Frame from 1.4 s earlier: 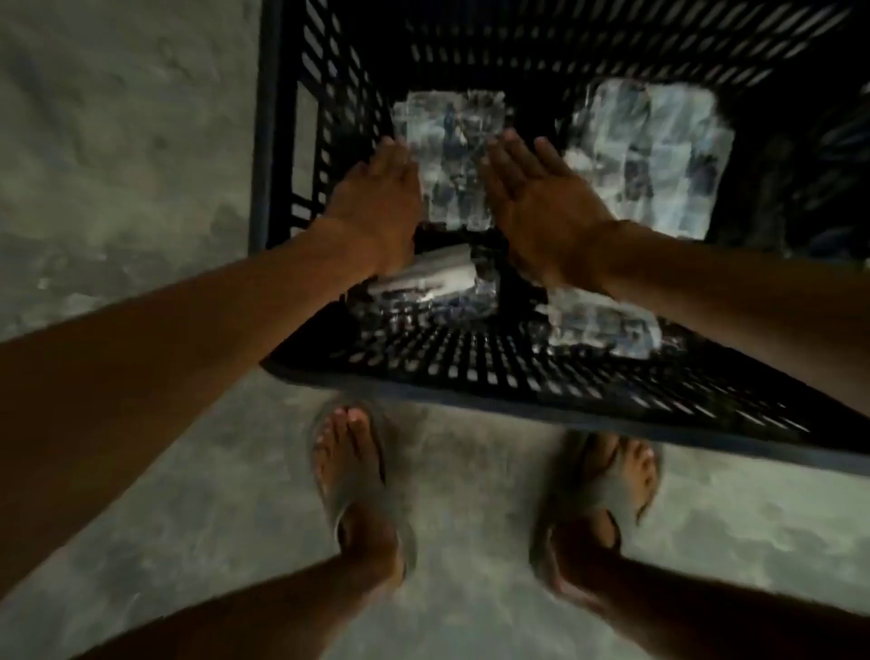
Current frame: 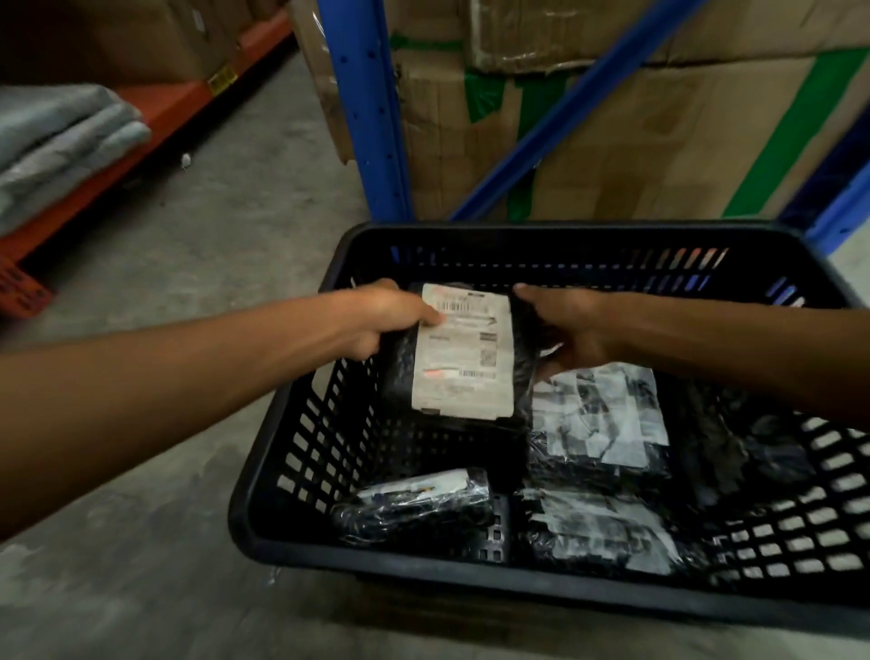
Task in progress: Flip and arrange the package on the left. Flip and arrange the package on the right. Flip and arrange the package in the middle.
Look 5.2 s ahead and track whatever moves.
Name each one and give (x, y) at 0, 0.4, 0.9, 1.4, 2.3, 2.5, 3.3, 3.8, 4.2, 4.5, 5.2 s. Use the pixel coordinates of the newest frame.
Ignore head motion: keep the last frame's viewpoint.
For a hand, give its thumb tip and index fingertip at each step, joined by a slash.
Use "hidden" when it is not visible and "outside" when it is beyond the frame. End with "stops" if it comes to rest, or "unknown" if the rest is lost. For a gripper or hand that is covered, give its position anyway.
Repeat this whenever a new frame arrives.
black wrapped package with white barcode label: (459, 354) (442, 394) (434, 405) (435, 405) hidden hidden hidden hidden hidden hidden hidden
small black wrapped package with white label: (415, 506) (415, 506) (415, 506) (431, 487) (437, 407) (437, 405) (437, 451) stops
large black wrapped package with wide white label: (598, 419) (598, 419) (598, 419) (598, 419) (598, 419) (598, 419) (587, 392) (530, 363) (438, 371) (438, 365) (440, 363)
small black wrapped package with crumpled label: hidden hidden hidden hidden hidden hidden hidden (611, 420) (611, 420) (611, 420) (593, 384)
left hand: (444, 318)/(434, 317) (425, 359)/(413, 356) (409, 419)/(410, 406) (404, 506)/(398, 490) (409, 374)/(401, 357) (419, 370)/(404, 321) (523, 439)/(550, 358) (448, 287)/(467, 345) (403, 351)/(408, 347) (407, 321)/(398, 306) (553, 412)/(549, 366)
right hand: (509, 301)/(502, 324) (462, 389)/(471, 372) (492, 436)/(463, 374) (468, 496)/(456, 457) (457, 378)/(469, 361) (482, 354)/(473, 323) (656, 441)/(613, 362) (552, 324)/(546, 334) (452, 338)/(453, 347) (492, 344)/(505, 334) (605, 428)/(612, 383)

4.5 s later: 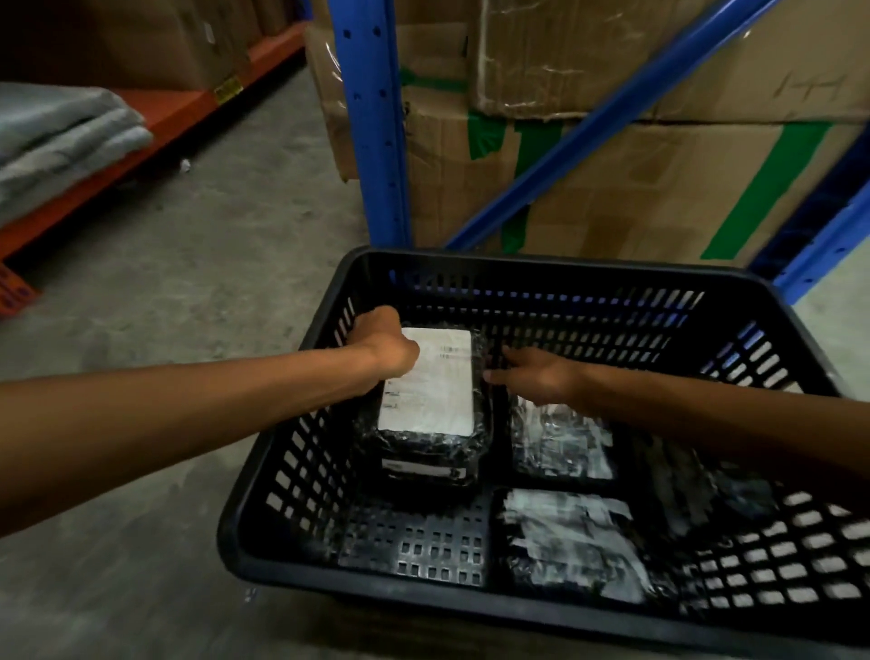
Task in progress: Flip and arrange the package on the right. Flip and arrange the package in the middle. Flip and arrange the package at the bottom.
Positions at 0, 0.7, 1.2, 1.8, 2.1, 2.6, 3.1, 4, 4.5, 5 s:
small black wrapped package with crumpled label: (561, 435) (561, 419) (596, 398) (573, 402) (554, 425) (564, 430) (564, 430) hidden hidden hidden
black taped package with QR code label: (574, 547) (574, 547) (574, 547) (574, 547) (574, 547) (577, 546) (593, 544) (568, 412) (575, 412) (575, 412)
left hand: (401, 344)/(393, 327) (536, 438)/(534, 393) (569, 377)/(551, 379) (551, 380)/(537, 371) (541, 433)/(523, 405) (490, 539)/(553, 483) (507, 549)/(528, 537) (539, 396)/(506, 365) (653, 540)/(636, 516) (715, 535)/(682, 511)
right hand: (482, 370)/(494, 360) (586, 455)/(594, 412) (657, 348)/(630, 348) (585, 389)/(597, 387) (571, 431)/(611, 402) (666, 542)/(576, 486) (702, 572)/(642, 545) (591, 407)/(626, 378) (713, 434)/(672, 406) (720, 482)/(692, 464)

